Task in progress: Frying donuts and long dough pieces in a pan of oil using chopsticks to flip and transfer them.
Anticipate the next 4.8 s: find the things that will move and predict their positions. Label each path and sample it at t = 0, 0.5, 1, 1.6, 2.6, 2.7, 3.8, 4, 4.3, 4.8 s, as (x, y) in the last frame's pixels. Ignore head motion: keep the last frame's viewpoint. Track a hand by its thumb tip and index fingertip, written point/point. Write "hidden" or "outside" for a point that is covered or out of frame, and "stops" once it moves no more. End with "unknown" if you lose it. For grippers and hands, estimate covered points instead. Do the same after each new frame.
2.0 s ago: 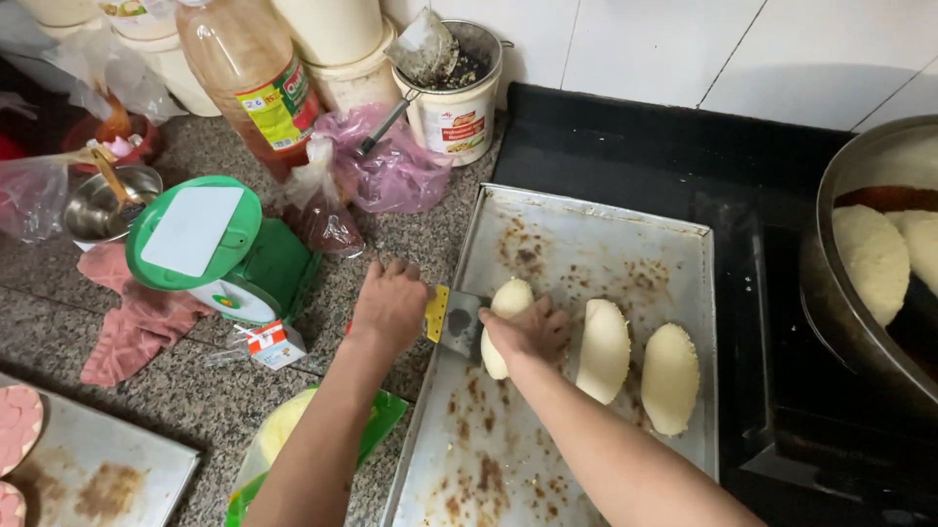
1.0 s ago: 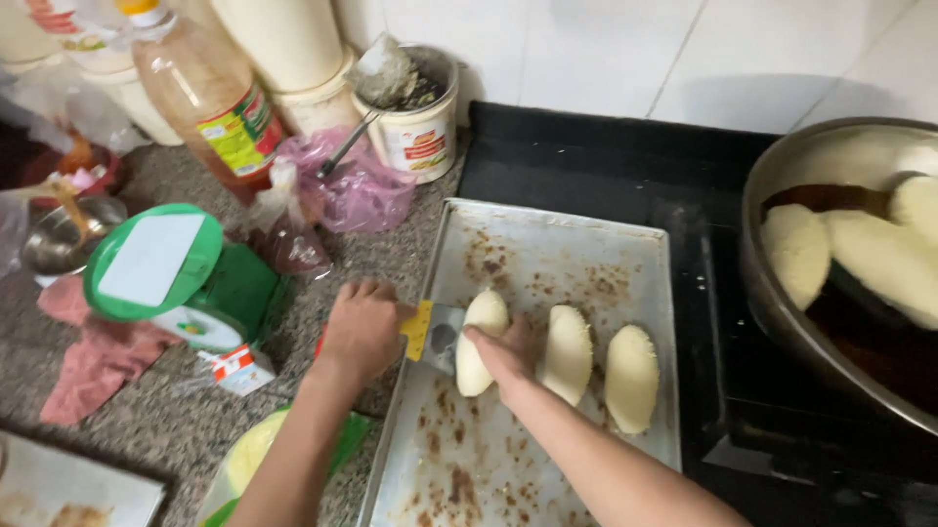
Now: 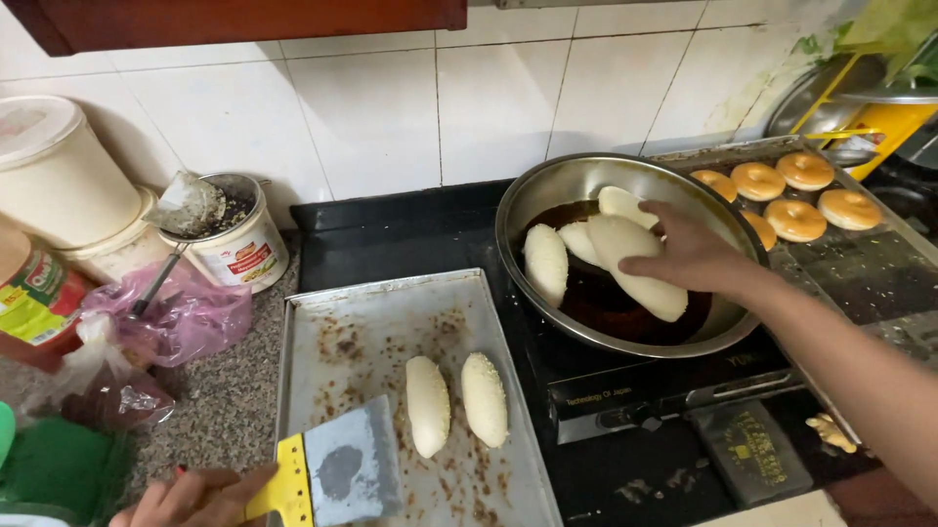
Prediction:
yellow-handled metal scraper: (325, 471) (325, 477) (325, 482) (355, 425) (373, 412) (368, 413) (372, 425) (360, 435) (357, 442) (357, 446)
long oval dough piece: (636, 266) (614, 297) (599, 298) stops
long oval dough piece: (427, 405) (427, 405) (427, 405) (429, 403) (424, 405) (419, 404) (697, 276) (690, 288) (684, 296) (674, 298)
right hand: (622, 268)/(640, 207) (584, 297)/(610, 241) (561, 268)/(604, 222) (406, 371)/(435, 355) (404, 398)/(440, 375) (401, 400)/(438, 371) (675, 252)/(703, 222) (669, 266)/(693, 229) (657, 281)/(700, 239) (643, 275)/(668, 266)

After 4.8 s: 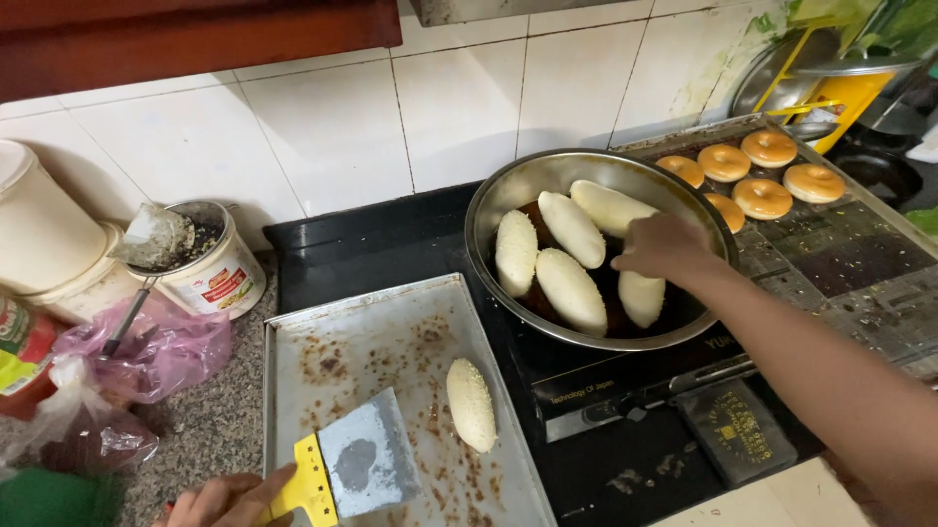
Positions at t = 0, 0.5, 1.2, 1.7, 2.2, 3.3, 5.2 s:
yellow-handled metal scraper: (337, 467) (329, 481) (344, 469) (375, 449) (413, 432) (429, 419) hidden
long oval dough piece: (570, 291) (562, 289) (555, 279) stops
long oval dough piece: (640, 288) (645, 285) (644, 287) (662, 278) stops
long oval dough piece: (471, 404) (471, 404) (471, 404) (471, 404) (467, 401) (475, 401) (612, 290)
left hand: (286, 519)/(290, 467) outside/(277, 485) (298, 515)/(301, 462) (332, 485)/(344, 446) (390, 447)/(387, 433) (393, 430)/(399, 433) unknown
right hand: (609, 268)/(633, 256) (581, 285)/(587, 287) (645, 276)/(662, 251) (468, 317)/(474, 313) (443, 400)/(476, 363) (457, 403)/(493, 365) (581, 284)/(624, 242)

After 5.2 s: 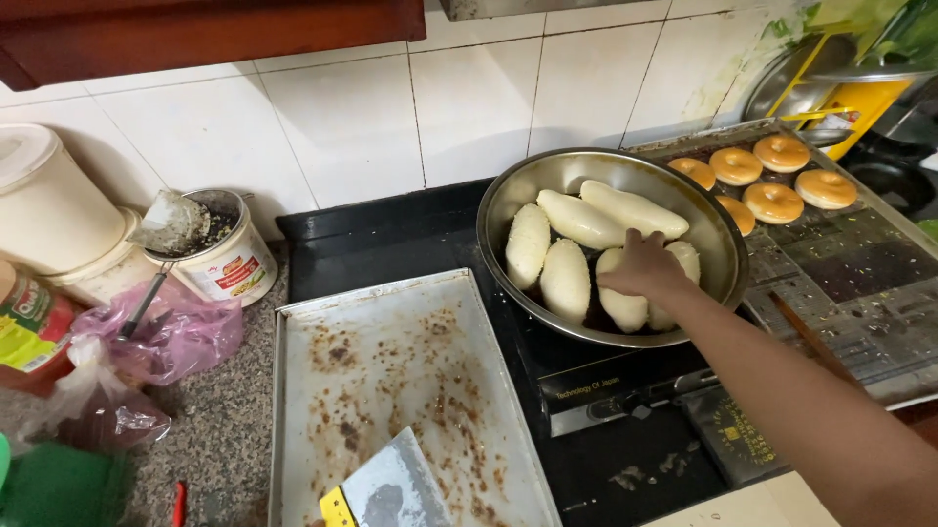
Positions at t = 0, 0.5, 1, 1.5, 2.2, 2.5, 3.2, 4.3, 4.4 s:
yellow-handled metal scraper: hidden hidden hidden (671, 525) (664, 457) (668, 463) outside outside outside
right hand: (590, 283)/(634, 243) (638, 236)/(667, 200) (824, 339)/(840, 325) outside (822, 486)/(801, 477) (748, 442)/(733, 428) (704, 434)/(721, 438) (728, 457)/(733, 451) (728, 456)/(733, 451)

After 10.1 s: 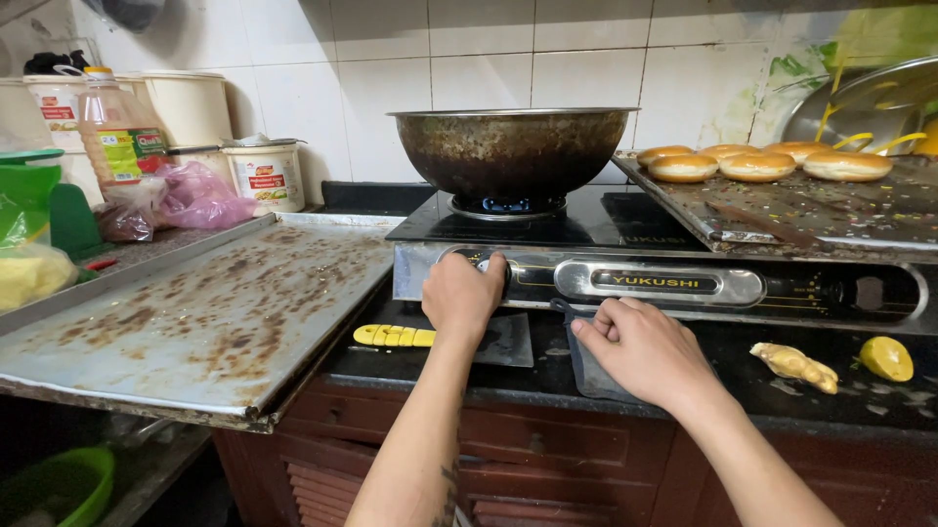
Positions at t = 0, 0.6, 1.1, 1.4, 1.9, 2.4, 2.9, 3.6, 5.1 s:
wooden chopstick: hidden hidden hidden hidden (746, 200) (746, 200) (760, 168) outside (414, 20)
wooden chopstick: hidden hidden hidden hidden (755, 202) (755, 202) (786, 168) outside (542, 60)
left hand: (500, 260)/(470, 281) (500, 259)/(470, 280) (503, 259)/(470, 281) (520, 267)/(476, 297) (549, 223)/(534, 254) (827, 266)/(737, 235) (820, 194)/(850, 168) outside outside
right hand: (577, 326)/(601, 350) (577, 325)/(601, 349) (577, 328)/(601, 350) (578, 329)/(603, 351) (578, 334)/(602, 342) (685, 475)/(650, 435) outside outside (534, 16)/(530, 35)

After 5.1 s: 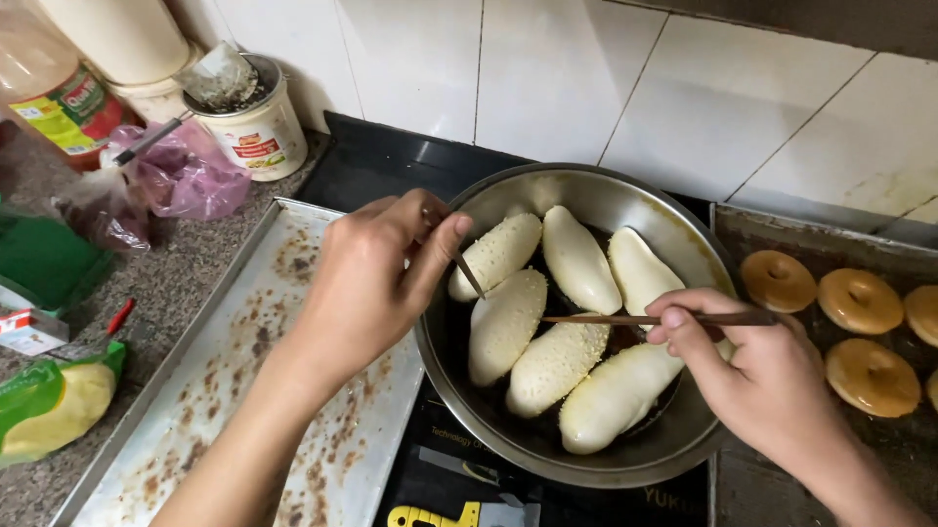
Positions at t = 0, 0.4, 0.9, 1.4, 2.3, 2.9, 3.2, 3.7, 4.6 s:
long oval dough piece: (557, 366) (557, 366) (557, 366) (557, 366) (548, 362) (550, 363) (551, 361) (566, 375) (590, 404)
wooden chopstick: (460, 262) (459, 261) (534, 305) (523, 298) (522, 302) (531, 306) (530, 294) (537, 314) (492, 266)
wooden chopstick: (660, 319) (655, 327) (794, 390) (791, 392) (722, 382) (723, 387) (756, 381) (708, 382) (760, 374)
left hand: (464, 224)/(421, 263) (461, 215)/(421, 260) (553, 275)/(499, 304) (543, 270)/(504, 293) (538, 259)/(487, 295) (552, 260)/(517, 301) (547, 253)/(502, 289) (559, 291)/(513, 314) (504, 242)/(482, 266)
right hand: (670, 319)/(653, 313) (668, 328)/(652, 321) (829, 377)/(789, 380) (817, 384)/(778, 383) (735, 377)/(710, 377) (733, 378)/(710, 381) (773, 374)/(742, 377) (719, 381)/(699, 374) (780, 389)/(749, 380)

